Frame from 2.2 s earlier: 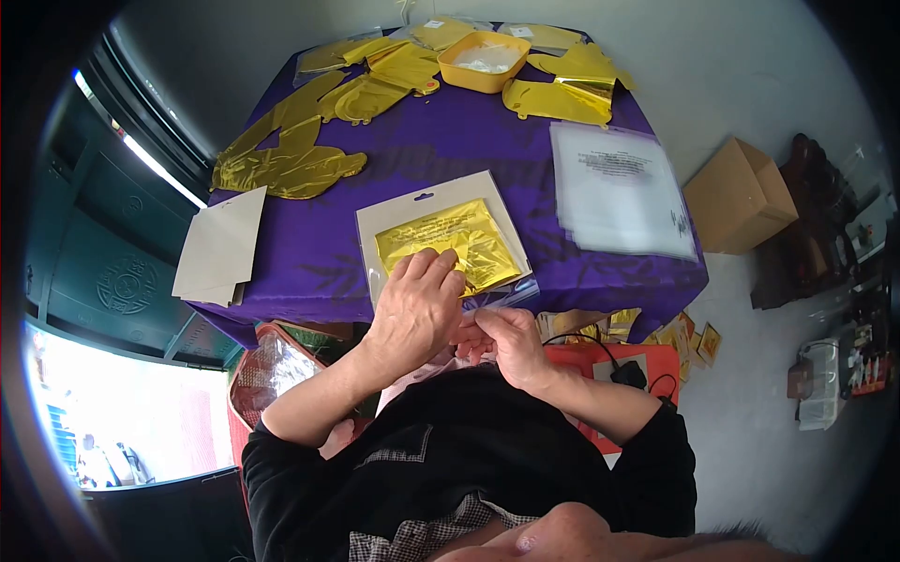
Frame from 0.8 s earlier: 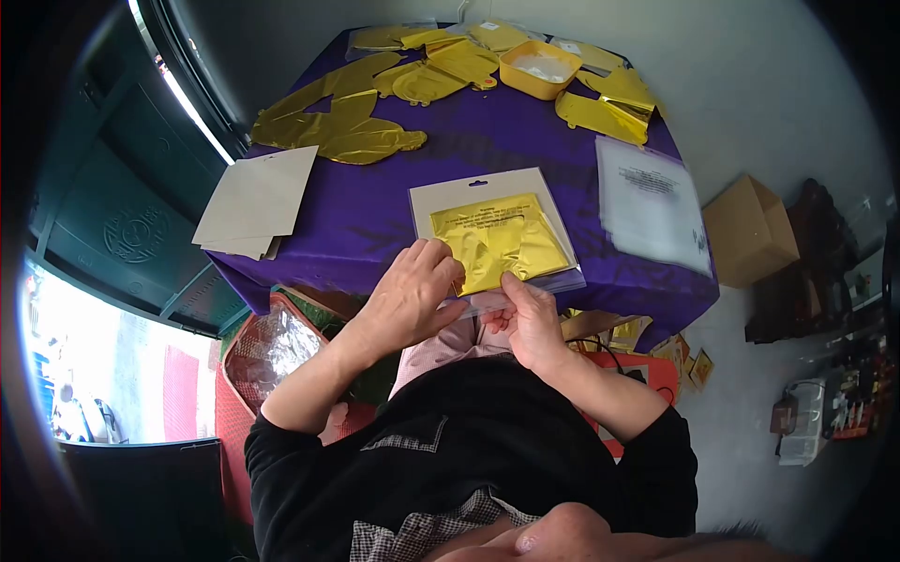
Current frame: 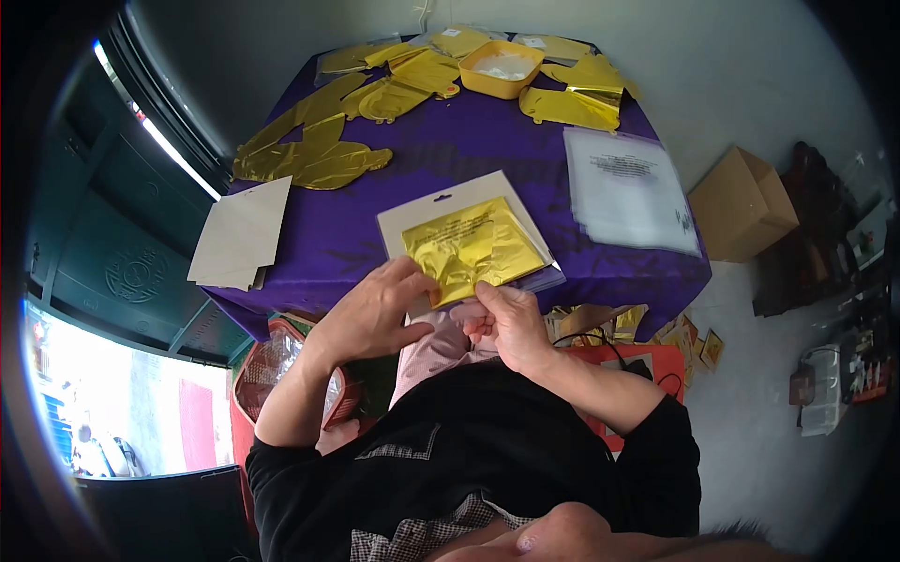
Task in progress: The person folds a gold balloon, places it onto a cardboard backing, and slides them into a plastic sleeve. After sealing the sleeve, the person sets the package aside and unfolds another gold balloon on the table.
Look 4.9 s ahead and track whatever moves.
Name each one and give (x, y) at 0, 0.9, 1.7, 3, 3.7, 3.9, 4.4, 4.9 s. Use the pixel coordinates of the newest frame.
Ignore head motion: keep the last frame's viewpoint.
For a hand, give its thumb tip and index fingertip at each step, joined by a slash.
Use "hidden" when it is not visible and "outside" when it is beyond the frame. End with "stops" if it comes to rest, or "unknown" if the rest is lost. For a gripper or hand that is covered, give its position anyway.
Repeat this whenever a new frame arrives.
gold balloon package with cardboard backing in clear sleeve: (468, 244) (464, 308) (458, 324) (458, 372) (437, 373) (430, 360) (458, 347) (571, 224)
left hand: (423, 321)/(432, 292) (508, 250)/(512, 248) (492, 236)/(505, 231) (391, 302)/(405, 291) (359, 303)/(373, 304) (351, 296)/(362, 300) (399, 267)/(404, 271) (438, 154)/(486, 179)
right hand: (484, 283)/(465, 300) (529, 309)/(558, 320) (516, 209)/(515, 206) (553, 320)/(523, 310) (575, 329)/(549, 337) (604, 255)/(587, 272) (521, 317)/(550, 299) (673, 234)/(664, 248)

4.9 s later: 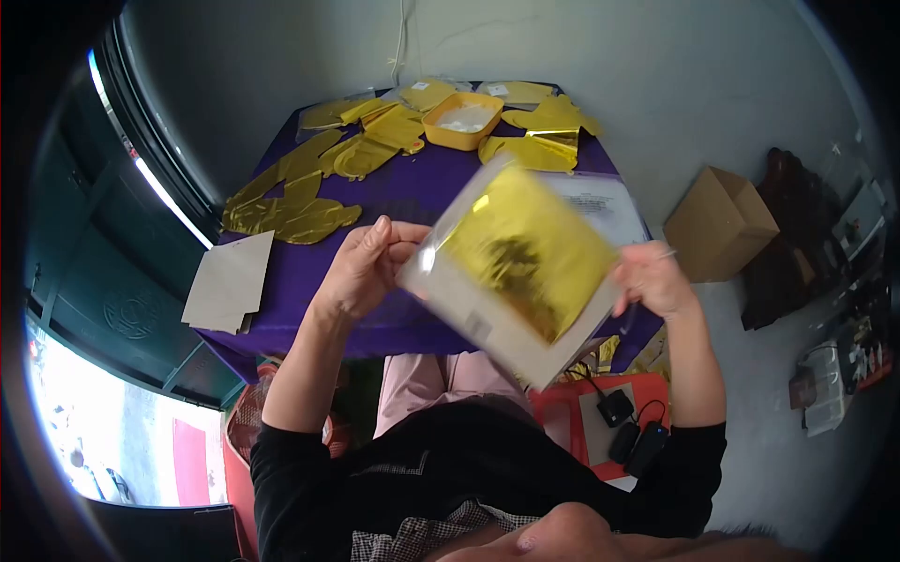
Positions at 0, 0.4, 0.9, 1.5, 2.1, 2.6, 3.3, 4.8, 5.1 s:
gold balloon package with cardboard backing in clear sleeve: (515, 267) (699, 196) hidden hidden hidden hidden hidden hidden hidden
gold foil letter A balloon: (287, 194) (287, 194) (287, 194) (287, 194) (287, 194) (279, 199) (284, 196) (373, 34) (397, 83)
left hand: (380, 216)/(429, 234) (397, 228)/(417, 245) (477, 307)/(488, 275) (269, 382)/(276, 385) (237, 291)/(213, 258) (242, 290)/(236, 276) (269, 238)/(282, 230) (283, 215)/(258, 183) (284, 217)/(261, 184)
right hand: (613, 266)/(609, 279) (717, 223)/(701, 225) (512, 223)/(464, 254) (360, 268)/(343, 254) (305, 240)/(310, 234) (298, 239)/(302, 239) (294, 213)/(307, 216) outside (432, 30)/(433, 23)

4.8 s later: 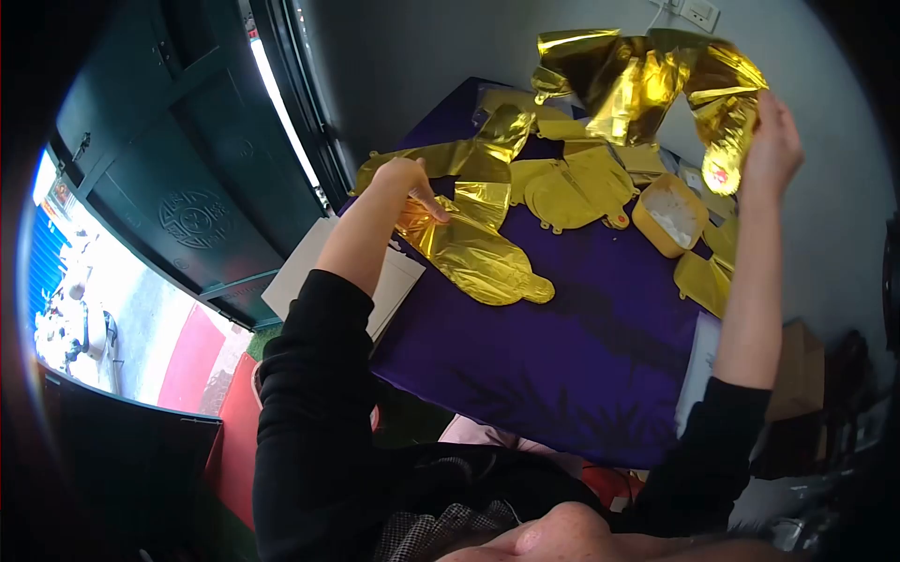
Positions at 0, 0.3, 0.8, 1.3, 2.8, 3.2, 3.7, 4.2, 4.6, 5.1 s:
gold foil letter A balloon: (654, 81) (713, 230) (615, 330) (545, 333) (591, 354) (576, 342) (585, 337) stops
left hand: (444, 224)/(416, 156) (441, 223)/(418, 157) (547, 303)/(539, 359) (489, 310)/(494, 306) (541, 298)/(538, 299) (510, 250)/(523, 242) (476, 255)/(497, 250) (540, 228)/(555, 202) (542, 206)/(550, 195) (551, 197)/(548, 198)
right hand: (762, 92)/(757, 90) (803, 251)/(805, 237) (590, 422)/(597, 418) (656, 381)/(670, 358) (690, 377)/(708, 354) (596, 378)/(605, 334) (602, 375)/(616, 331) (595, 269)/(594, 251) (568, 224)/(567, 224) (565, 205)/(572, 210)

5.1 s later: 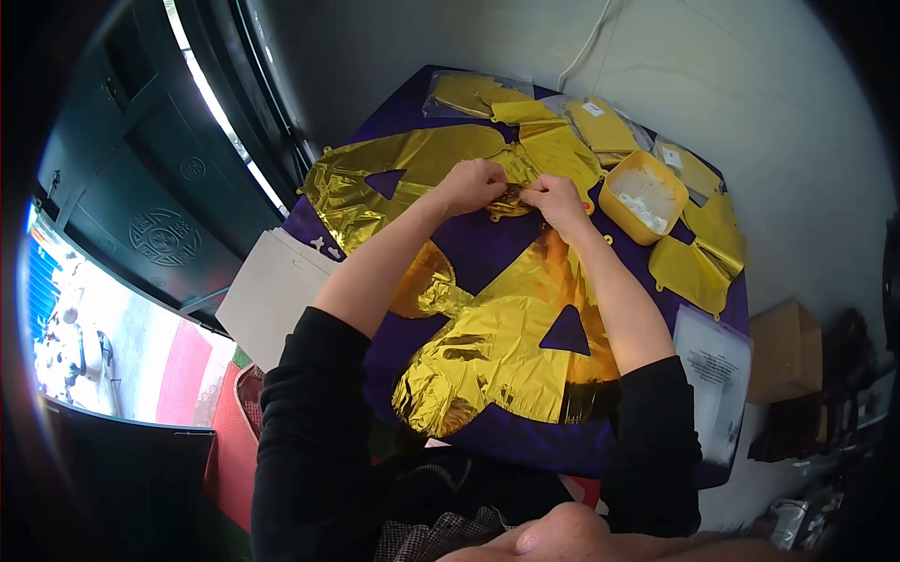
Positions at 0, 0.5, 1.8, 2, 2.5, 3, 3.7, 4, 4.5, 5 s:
gold foil letter balloon with red valve: (541, 169) (543, 170) (540, 169) (531, 153) (575, 137) (645, 105) (643, 295) (561, 379) (593, 409) (565, 397)
left hand: (503, 185)/(502, 186) (503, 178)/(500, 179) (503, 188)/(498, 184) (491, 159)/(482, 123) (561, 182)/(554, 164) (565, 154)/(548, 131) (562, 223)/(545, 245) (529, 371)/(518, 346) (535, 423)/(551, 352) (513, 403)/(550, 340)
right hand: (522, 193)/(530, 198) (537, 212)/(533, 203) (533, 183)/(543, 183) (552, 152)/(552, 153) (599, 112)/(601, 112) (712, 102)/(705, 104) (667, 352)/(665, 344) (542, 470)/(549, 472) (525, 499)/(530, 498) (638, 430)/(647, 408)

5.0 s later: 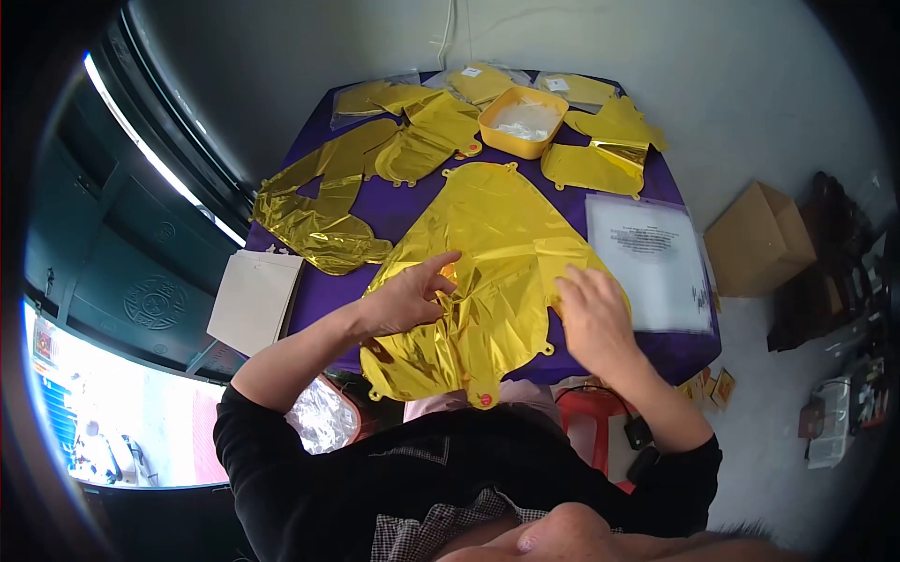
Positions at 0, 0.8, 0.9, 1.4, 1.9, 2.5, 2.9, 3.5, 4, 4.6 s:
left hand: (438, 313)/(454, 252) (401, 312)/(432, 259) (403, 312)/(437, 260) (402, 309)/(436, 267) (405, 309)/(436, 276) (412, 305)/(441, 289) (412, 309)/(442, 296) (410, 310)/(436, 295) (419, 304)/(432, 290) (533, 192)/(530, 196)
right hand: (567, 306)/(563, 280) (575, 326)/(578, 296) (575, 325)/(577, 296) (578, 325)/(579, 296) (577, 325)/(579, 294) (578, 325)/(578, 294) (578, 323)/(579, 293) (578, 322)/(579, 293) (577, 307)/(582, 280) (535, 177)/(552, 177)

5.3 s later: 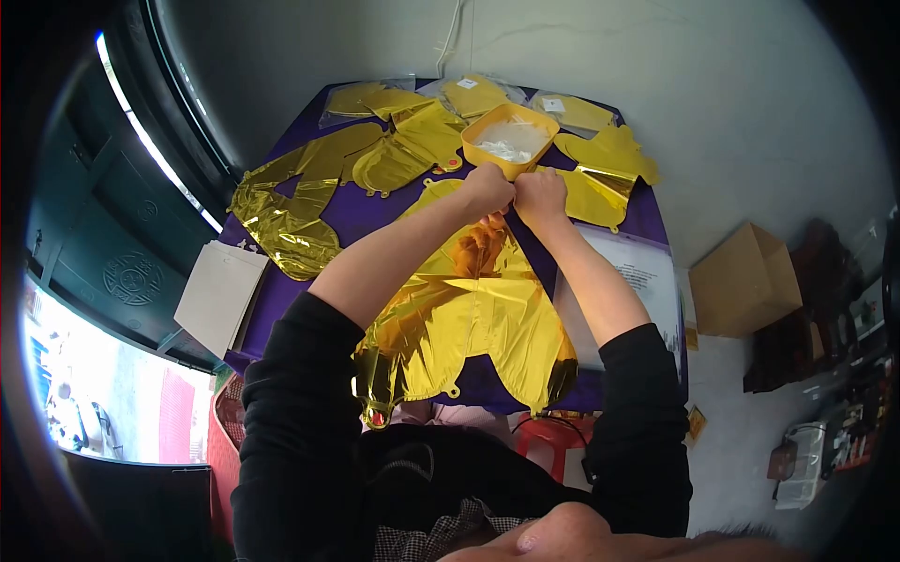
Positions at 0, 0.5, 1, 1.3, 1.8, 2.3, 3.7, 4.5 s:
gold foil letter Y balloon: (596, 183) (600, 189) (600, 187) (602, 189) (671, 192) (734, 367) (677, 258) (687, 253)
left hand: (508, 193)/(504, 204) (552, 141)/(560, 185) (571, 136)/(585, 166) (575, 151)/(583, 166) (539, 182)/(547, 176) (548, 187)/(554, 179) (606, 219)/(563, 207) (581, 199)/(555, 207)
right hand: (523, 189)/(530, 190) (577, 154)/(586, 159) (564, 163)/(571, 174) (596, 160)/(594, 172) (769, 268)/(762, 265) (777, 323)/(773, 318) (684, 216)/(683, 212) (708, 213)/(707, 220)

